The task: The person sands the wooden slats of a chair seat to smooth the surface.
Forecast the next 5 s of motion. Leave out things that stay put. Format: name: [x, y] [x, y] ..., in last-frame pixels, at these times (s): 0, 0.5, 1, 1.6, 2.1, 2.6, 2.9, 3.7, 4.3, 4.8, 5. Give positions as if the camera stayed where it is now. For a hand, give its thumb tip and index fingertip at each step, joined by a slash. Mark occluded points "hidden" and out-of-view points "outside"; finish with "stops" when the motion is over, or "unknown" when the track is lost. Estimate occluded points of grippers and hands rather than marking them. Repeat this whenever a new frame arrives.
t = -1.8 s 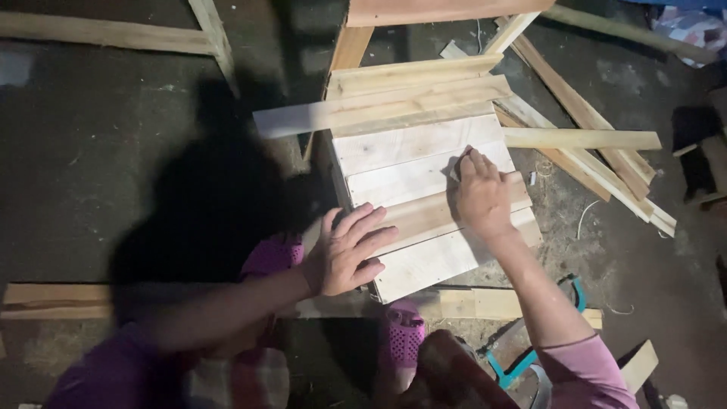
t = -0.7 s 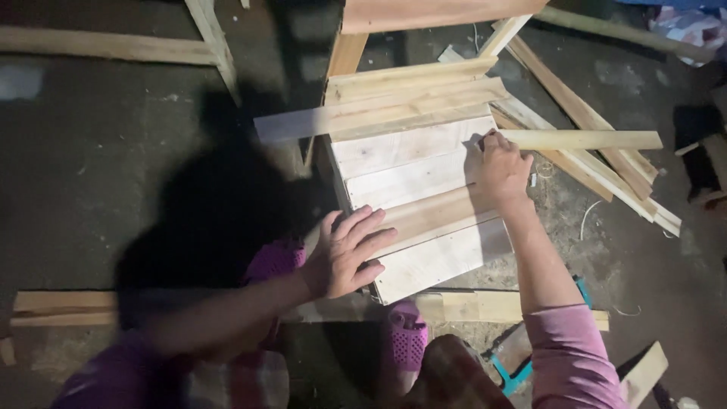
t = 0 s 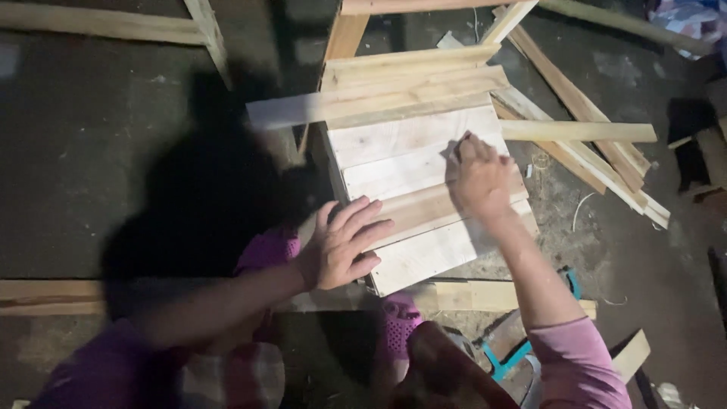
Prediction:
reddish-brown sandpaper piece: [461, 145] [472, 144] [475, 135] [468, 143] [450, 150] [443, 162] [458, 139] [449, 152] [460, 138] [462, 143] [437, 161]
left hand: [381, 262]/[395, 225] [381, 263]/[394, 227] [381, 264]/[395, 228] [407, 236]/[403, 209] [417, 225]/[417, 184] [423, 228]/[424, 188] [424, 231]/[429, 190] [417, 236]/[418, 192] unknown
right hand: [453, 158]/[464, 150] [466, 159]/[473, 149] [464, 150]/[474, 143] [453, 157]/[470, 152] [448, 161]/[456, 143] [442, 177]/[449, 148] [456, 149]/[465, 124] [443, 161]/[455, 139] [453, 143]/[469, 126] [453, 148]/[469, 133] [436, 168]/[446, 148]

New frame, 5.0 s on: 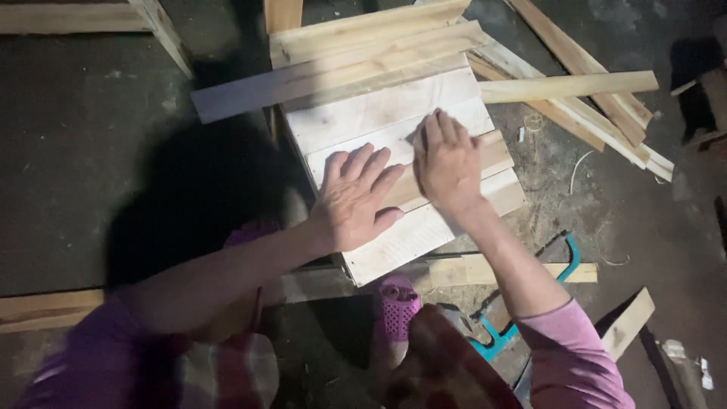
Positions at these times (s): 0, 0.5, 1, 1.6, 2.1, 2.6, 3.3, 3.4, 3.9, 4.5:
reddish-brown sandpaper piece: [423, 131] [422, 123] [431, 114] [450, 106] [443, 117] [432, 132] [434, 154] [452, 141] [455, 141] [439, 159]
right hand: [421, 139]/[431, 115] [419, 134]/[430, 109] [427, 126]/[440, 100] [441, 115]/[455, 95] [432, 120]/[449, 104] [428, 140]/[445, 118] [425, 170]/[437, 139] [440, 155]/[455, 128] [450, 152]/[462, 128] [431, 169]/[445, 144]

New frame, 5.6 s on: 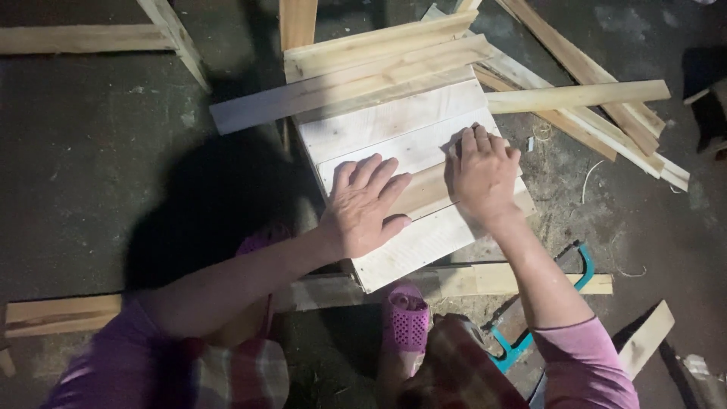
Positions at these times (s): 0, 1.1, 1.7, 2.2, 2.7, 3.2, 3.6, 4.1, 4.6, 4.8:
reddish-brown sandpaper piece: [458, 144] [446, 141] [443, 153] [449, 156] [443, 163] [435, 166] [444, 161] [446, 158] [433, 169] [448, 156]
right hand: [448, 154]/[464, 133] [438, 152]/[451, 128] [435, 163]/[449, 138] [440, 167]/[455, 141] [434, 169]/[449, 147] [429, 177]/[444, 153] [435, 169]/[451, 145] [439, 164]/[452, 141] [432, 180]/[443, 157] [439, 171]/[452, 145]

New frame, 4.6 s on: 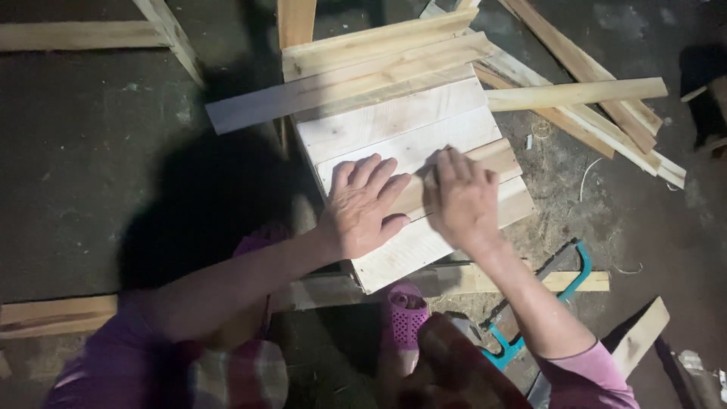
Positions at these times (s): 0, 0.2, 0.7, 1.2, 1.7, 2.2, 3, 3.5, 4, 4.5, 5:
reddish-brown sandpaper piece: [433, 167] [448, 153] [455, 150] [517, 152] [542, 177] [545, 173] [489, 169] [458, 191] [472, 175] [475, 175] [479, 175]
right hand: [431, 178]/[443, 154] [438, 169]/[453, 142] [445, 161]/[459, 136] [525, 146]/[516, 147] [555, 174]/[544, 179] [553, 170]/[544, 182] [480, 188]/[486, 166] [445, 210]/[455, 189] [448, 192]/[465, 176] stops

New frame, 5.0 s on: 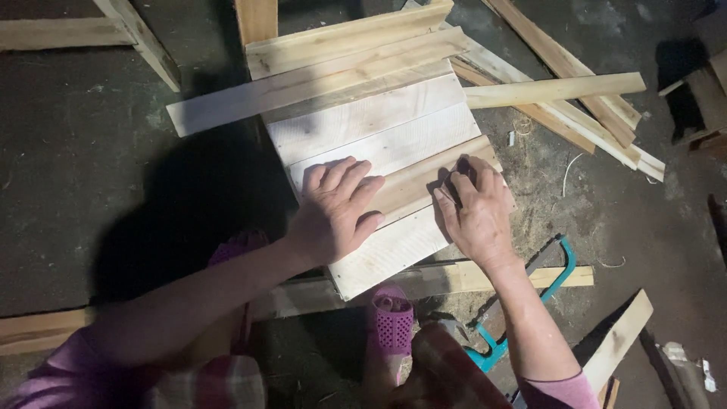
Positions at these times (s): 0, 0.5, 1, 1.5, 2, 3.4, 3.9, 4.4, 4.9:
reddish-brown sandpaper piece: [459, 174] [450, 184] [440, 191] [476, 209] [470, 198] [425, 201] [421, 188] [449, 148] [447, 139]
right hand: [434, 191]/[449, 178] [432, 191]/[453, 166] [445, 202]/[449, 193] [509, 189]/[515, 174] [496, 196]/[490, 187] [423, 230]/[420, 193] [416, 217]/[418, 182] [438, 167]/[444, 142] [429, 158]/[442, 139]

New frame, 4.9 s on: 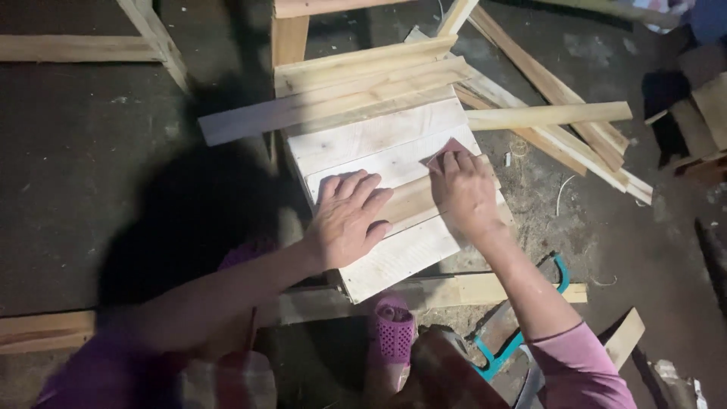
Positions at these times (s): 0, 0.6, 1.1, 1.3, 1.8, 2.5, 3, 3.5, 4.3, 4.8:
reddish-brown sandpaper piece: [446, 157] [418, 176] [429, 173] [419, 178] [441, 164] [415, 198] [395, 218] [400, 205] [407, 229] [435, 201]
right hand: [430, 173]/[441, 156] [407, 195]/[417, 175] [415, 191]/[426, 171] [412, 199]/[421, 176] [433, 179]/[437, 160] [414, 211]/[418, 183] [400, 232]/[399, 203] [410, 222]/[408, 192] [412, 240]/[413, 223] [439, 223]/[436, 204]

